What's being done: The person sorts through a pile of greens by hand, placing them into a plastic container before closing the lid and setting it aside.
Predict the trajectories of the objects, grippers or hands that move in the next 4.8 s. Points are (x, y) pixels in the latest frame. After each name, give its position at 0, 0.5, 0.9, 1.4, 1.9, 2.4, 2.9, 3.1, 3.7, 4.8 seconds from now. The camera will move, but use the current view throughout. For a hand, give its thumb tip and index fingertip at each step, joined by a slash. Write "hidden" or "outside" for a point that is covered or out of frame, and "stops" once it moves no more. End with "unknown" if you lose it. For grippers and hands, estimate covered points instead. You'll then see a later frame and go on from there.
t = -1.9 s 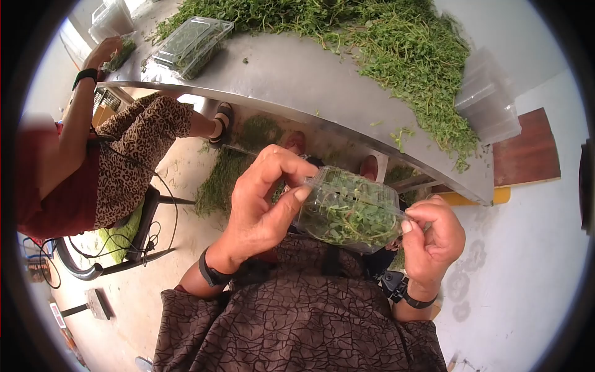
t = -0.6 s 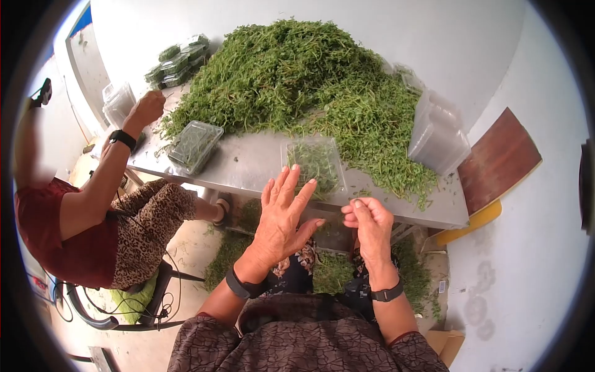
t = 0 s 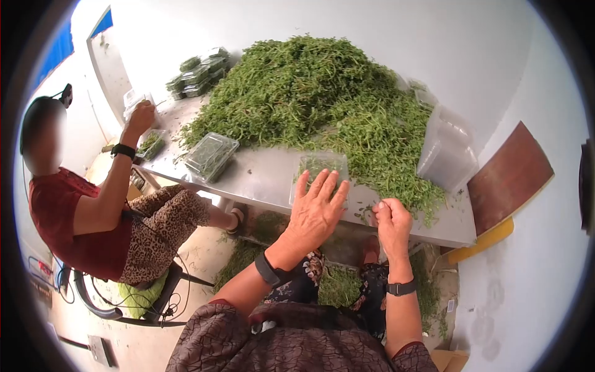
closed clear clamshell of greens: (322, 177) (254, 147) (232, 144) stops
open clear plastic clamshell: hidden hidden hidden hidden hidden (449, 127) (452, 123) (452, 118) (457, 111) (357, 185)
left hand: (337, 210)/(343, 182) (261, 166)/(268, 146) (293, 185)/(295, 170) (302, 180)/(300, 169) (302, 179)/(299, 172) (302, 178)/(299, 175) (301, 178)/(299, 173) (300, 179)/(299, 173) (300, 178)/(299, 173) (297, 169)/(291, 155)
right hand: (380, 204)/(379, 205) (377, 204)/(378, 202) (376, 205)/(377, 205) (419, 182)/(422, 172) (448, 151)/(448, 143) (456, 140)/(455, 137) (467, 121)/(464, 115) (468, 113)/(466, 109) (479, 96)/(478, 92) (414, 191)/(406, 190)

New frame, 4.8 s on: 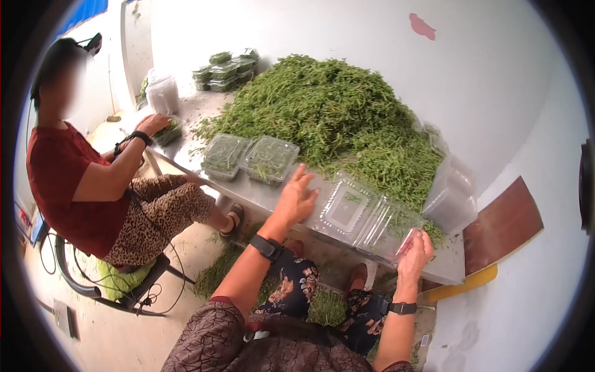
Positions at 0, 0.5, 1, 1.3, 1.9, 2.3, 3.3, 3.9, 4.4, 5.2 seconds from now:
open clear plastic clamshell: (368, 218) (367, 219) (372, 220) (365, 212) (319, 177) stops
handful of leafy greens: hidden hidden hidden hidden hidden hidden hidden hidden (407, 193) (412, 178)
left hand: (317, 193)/(312, 177) (301, 176)/(291, 159) (339, 251)/(342, 209) (344, 237)/(341, 198) (309, 190)/(313, 195) (333, 236)/(332, 235) (313, 273)/(309, 272) stops
right hand: (419, 231)/(412, 229) (417, 232)/(408, 229) (419, 230)/(412, 228) (421, 220)/(413, 217) (357, 232)/(368, 213) (353, 244)/(356, 230) (391, 180)/(392, 159) (413, 175)/(415, 164) (384, 204)/(400, 176) (416, 172)/(420, 167)

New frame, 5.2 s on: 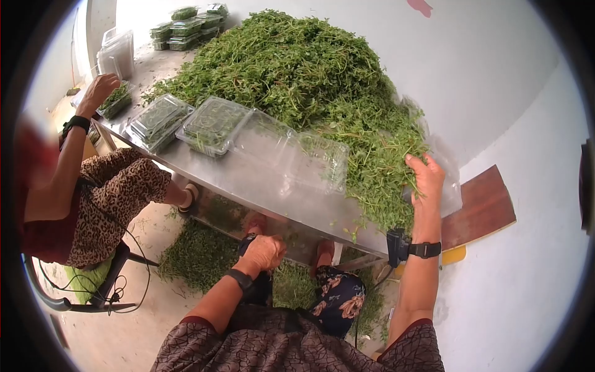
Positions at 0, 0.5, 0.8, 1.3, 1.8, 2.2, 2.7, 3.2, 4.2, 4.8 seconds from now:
open clear plastic clamshell: (292, 152) (292, 152) (292, 152) (292, 152) (292, 152) (298, 154) (306, 173) (312, 181) (303, 181) (302, 181)
handful of leafy greens: (400, 160) (342, 152) (321, 161) (321, 161) (321, 161) (321, 161) (328, 181) (336, 189) (332, 179) (332, 179)
left hand: (283, 253)/(279, 250) (282, 253)/(278, 251) (282, 253)/(278, 250) (281, 252)/(278, 249) (290, 225)/(303, 218) (312, 195)/(324, 178) (326, 213)/(327, 205) (324, 208)/(329, 192) (326, 204)/(321, 197) (334, 214)/(330, 199)
right hand: (405, 155)/(408, 148) (356, 138)/(359, 137) (353, 155)/(359, 148) (345, 202)/(346, 196) (347, 205)/(343, 203) (346, 206)/(344, 203) (349, 206)/(347, 204) (361, 202)/(360, 195) (344, 190)/(340, 188) (336, 183)/(334, 189)

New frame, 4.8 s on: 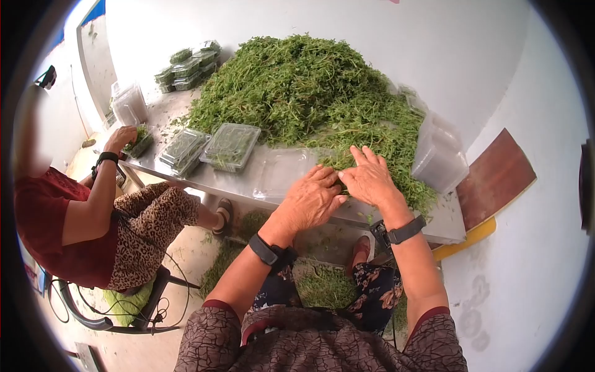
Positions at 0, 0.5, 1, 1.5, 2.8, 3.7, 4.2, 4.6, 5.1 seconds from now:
left hand: (344, 199)/(339, 188) (342, 200)/(334, 196) (343, 196)/(338, 189) (341, 199)/(335, 192) (326, 179)/(327, 169) (341, 185)/(333, 185) (341, 188)/(330, 188) (344, 184)/(340, 172) (342, 186)/(334, 186)
right hand: (342, 174)/(343, 180) (347, 172)/(344, 171) (325, 168)/(324, 169) (343, 173)/(339, 170) (357, 192)/(351, 178) (351, 170)/(344, 158) (343, 157)/(339, 154) (347, 158)/(346, 157) (342, 160)/(344, 159)

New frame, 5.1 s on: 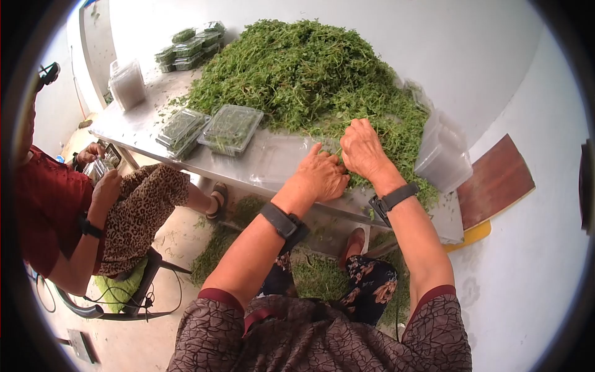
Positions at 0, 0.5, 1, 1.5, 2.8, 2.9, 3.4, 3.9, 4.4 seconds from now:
small bunch of green sprigs: hidden hidden hidden hidden hidden hidden hidden (396, 151) (403, 137)
right hand: (346, 150)/(349, 149) (353, 130)/(357, 132) (368, 162)/(367, 158) (353, 186)/(357, 184) (384, 143)/(389, 130) (387, 146)/(389, 137) (405, 135)/(401, 129) (389, 162)/(393, 143) (407, 138)/(410, 132)

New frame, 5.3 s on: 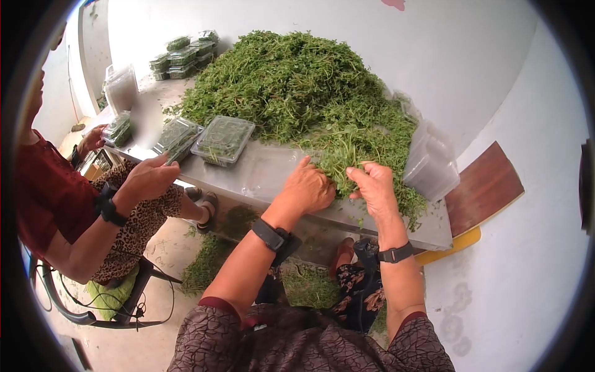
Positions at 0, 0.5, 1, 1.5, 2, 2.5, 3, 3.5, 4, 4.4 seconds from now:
open clear plastic clamshell: (299, 175) (301, 174) (299, 177) (302, 178) (304, 180) (305, 180) (309, 177) (316, 179) stops
small bunch of green sprigs: (346, 162) (334, 169) (330, 176) (334, 175) (335, 174) (335, 174) hidden hidden hidden hidden
left hand: (330, 188)/(321, 190) (313, 182)/(313, 182) (307, 185)/(309, 177) (321, 208)/(322, 196) (327, 207)/(325, 191) (327, 198)/(332, 187) (323, 184)/(327, 181) (354, 192)/(347, 178) (354, 192)/(343, 184) (363, 201)/(363, 180)
right hand: (348, 167)/(345, 168) (343, 173)/(354, 169) (342, 199)/(349, 180) (333, 205)/(332, 196) (343, 209)/(342, 193) (364, 214)/(366, 205) (363, 215)/(364, 210) stops

